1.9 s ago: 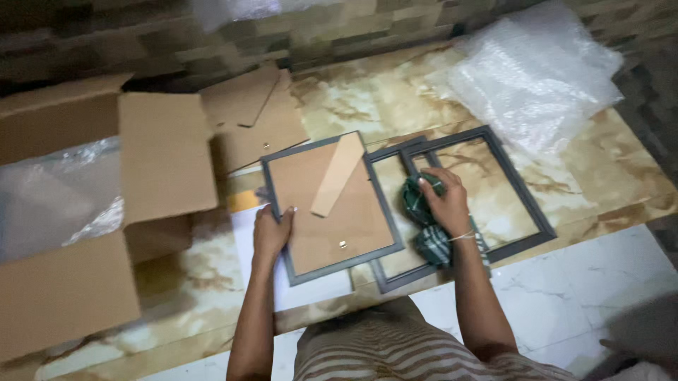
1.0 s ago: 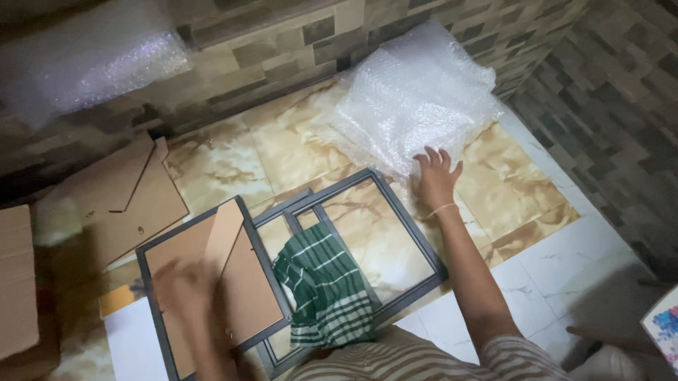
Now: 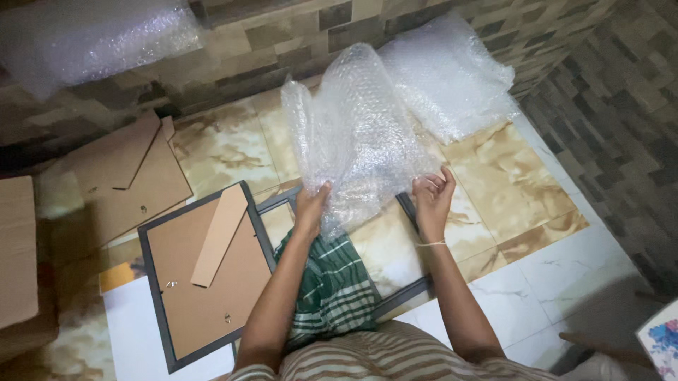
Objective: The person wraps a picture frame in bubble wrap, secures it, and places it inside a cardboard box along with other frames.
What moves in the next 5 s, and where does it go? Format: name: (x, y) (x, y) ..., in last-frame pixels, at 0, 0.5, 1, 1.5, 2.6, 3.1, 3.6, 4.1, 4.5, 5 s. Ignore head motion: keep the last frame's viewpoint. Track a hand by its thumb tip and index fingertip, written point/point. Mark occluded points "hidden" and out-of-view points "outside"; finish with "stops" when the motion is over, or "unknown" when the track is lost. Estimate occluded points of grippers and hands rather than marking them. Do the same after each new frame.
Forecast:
green plaid cloth: (328, 288) (328, 288) (328, 288) (324, 275) (393, 223) stops
clear bubble wrap sheet: (358, 143) (349, 172) (239, 196) (206, 217) (203, 224) (179, 218) (176, 240) (166, 241) (164, 244) (166, 249)
left hand: (330, 182)/(324, 179) (323, 223)/(307, 197) (191, 243)/(178, 237) (163, 266)/(150, 257) (163, 284)/(147, 268) (185, 279)/(126, 261) (180, 269)/(177, 258) (132, 277)/(128, 269) (129, 280)/(126, 272) (194, 274)/(183, 260)
right hand: (414, 183)/(442, 169) (391, 186)/(406, 174) (319, 235)/(321, 213) (329, 270)/(325, 229) (265, 220)/(287, 213) (219, 239)/(216, 226) (281, 251)/(287, 234) (285, 244)/(291, 246) (273, 251)/(281, 252) (278, 245)/(281, 244)

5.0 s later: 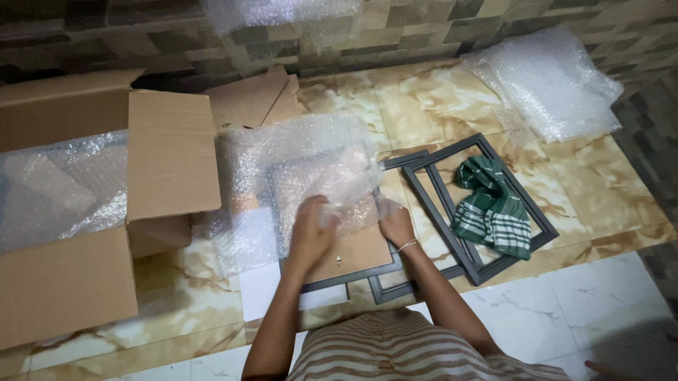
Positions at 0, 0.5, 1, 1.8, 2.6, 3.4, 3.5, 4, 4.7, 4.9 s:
dark picture frame with brown backing and stand: (332, 220) (333, 221) (393, 204) (482, 179) (469, 155) (366, 190) (354, 195) (327, 208) (324, 203) (317, 206)
clear bubble wrap sheet: (295, 188) (305, 182) (287, 158) (336, 174) (348, 137) (286, 218) (278, 222) (402, 190) stops
left hand: (329, 212)/(320, 198) (346, 227)/(351, 211) (318, 191)/(315, 173) (410, 183)/(404, 179) (345, 180)/(355, 184) (294, 268)/(271, 261) (285, 277)/(265, 267) (231, 290)/(179, 299) (263, 221)/(272, 231) (258, 225)/(266, 234)
right hand: (381, 208)/(378, 210) (392, 210)/(388, 216) (453, 197)/(443, 213) (559, 192)/(539, 208) (551, 159)/(535, 171) (430, 173)/(420, 186) (418, 178)/(409, 191) (385, 191)/(379, 207) (382, 188)/(376, 201) (373, 187)/(370, 201)

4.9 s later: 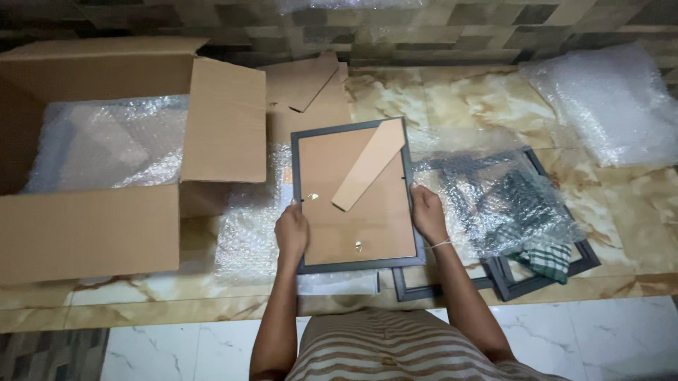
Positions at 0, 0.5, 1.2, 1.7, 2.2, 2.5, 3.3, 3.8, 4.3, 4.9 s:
dark picture frame with brown backing and stand: (355, 196) (344, 196) (347, 198) (367, 200) (365, 197) (360, 200) (372, 199) (370, 204) (367, 207) (366, 209)
clear bubble wrap sheet: (440, 190) (425, 207) (431, 206) (451, 211) (451, 211) (451, 211) (443, 213) (460, 216) (454, 206) (451, 205)
left hand: (295, 206)/(301, 216) (283, 208)/(296, 223) (287, 201)/(296, 222) (306, 200)/(314, 212) (304, 199)/(312, 211) (302, 203)/(304, 220) (275, 219)/(262, 225) (324, 202)/(324, 197) (377, 199)/(380, 190) (366, 194)/(364, 183)
right hand: (414, 186)/(409, 199) (468, 176)/(478, 176) (599, 187)/(600, 182) (466, 181)/(468, 179) (424, 185)/(416, 192) (418, 187)/(417, 200) (431, 188)/(426, 201) (429, 189)/(424, 202) (422, 192)/(418, 206) (420, 194)/(417, 205)

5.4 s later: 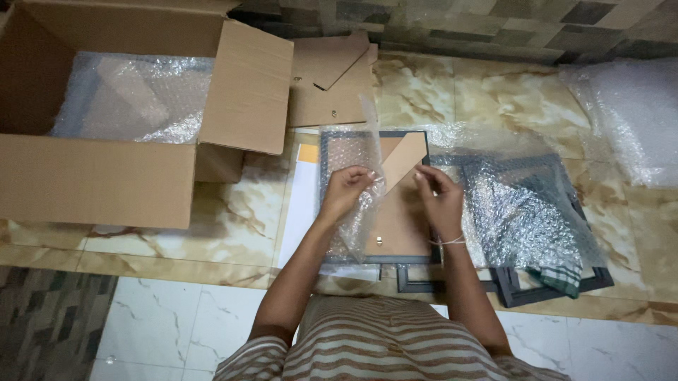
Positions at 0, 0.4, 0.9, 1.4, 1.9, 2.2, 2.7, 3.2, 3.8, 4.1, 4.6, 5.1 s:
clear bubble wrap sheet: (466, 198) (442, 197) (427, 198) (424, 199) (425, 197) (428, 198) (441, 201) (455, 198) (451, 197) (449, 196) (445, 197) (437, 196)
left hand: (375, 178)/(373, 172) (364, 177)/(367, 171) (345, 178)/(348, 172) (334, 189)/(337, 182) (345, 194)/(344, 185) (360, 211)/(360, 192) (367, 188)/(367, 169) (383, 181)/(397, 160) (390, 172)/(392, 173) (387, 167)/(389, 168) (387, 173)/(387, 175) (373, 169)/(375, 171)
right hand: (417, 178)/(417, 167) (372, 180)/(373, 167) (346, 181)/(346, 169) (331, 185)/(336, 171) (335, 193)/(342, 173) (368, 183)/(366, 175) (399, 182)/(396, 176) (407, 181)/(405, 178) (408, 175)/(409, 176) (406, 173)/(406, 167) (402, 174)/(401, 176) (381, 178)/(381, 170)

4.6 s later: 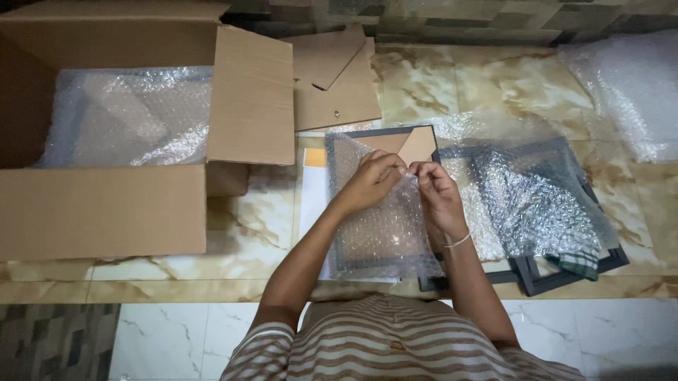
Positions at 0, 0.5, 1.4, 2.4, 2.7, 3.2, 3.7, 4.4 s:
left hand: (402, 172)/(402, 174) (388, 169)/(390, 172) (383, 171)/(386, 174) (379, 170)/(381, 172) (371, 168)/(374, 170) (371, 172)/(371, 171) (374, 174)/(375, 175) (406, 215)/(382, 170)
right hand: (419, 173)/(418, 175) (398, 179)/(398, 171) (398, 174)/(396, 180) (395, 170)/(394, 182) (411, 162)/(410, 163) (377, 186)/(399, 168) (399, 169)/(396, 173) (402, 174)/(401, 170)

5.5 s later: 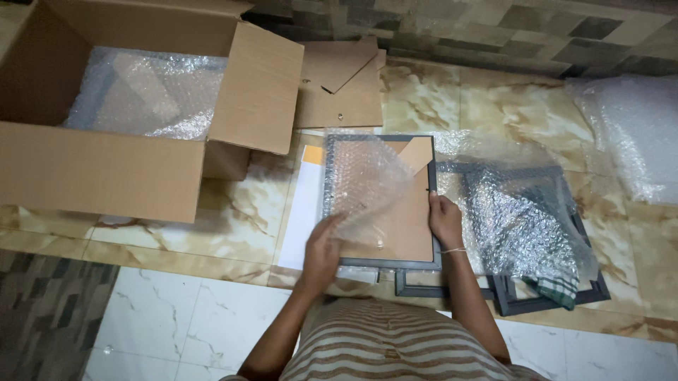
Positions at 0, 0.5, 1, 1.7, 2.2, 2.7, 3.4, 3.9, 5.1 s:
dark picture frame with brown backing and stand: (379, 201) (381, 199) (417, 186) (478, 209) (482, 210) (480, 189) (504, 193) (509, 187) (581, 222)
clear bubble wrap sheet: (458, 196) (460, 206) (297, 152) (379, 121) (385, 163) (384, 164) (398, 157) (392, 166) (499, 118)
left hand: (340, 239)/(349, 217) (298, 210)/(315, 202) (233, 167)/(237, 148) (407, 86)/(418, 86) (419, 186)/(420, 170) (359, 184)/(342, 183) (406, 166)/(411, 161) (369, 132)/(358, 142) (564, 114)/(565, 111)
right hand: (433, 193)/(428, 207) (437, 187)/(426, 199) (489, 182)/(468, 194) (556, 217)/(535, 224) (573, 220)/(549, 230) (560, 197)/(535, 207) (581, 199)/(557, 210) (589, 208)/(564, 215) (674, 259)/(637, 255)

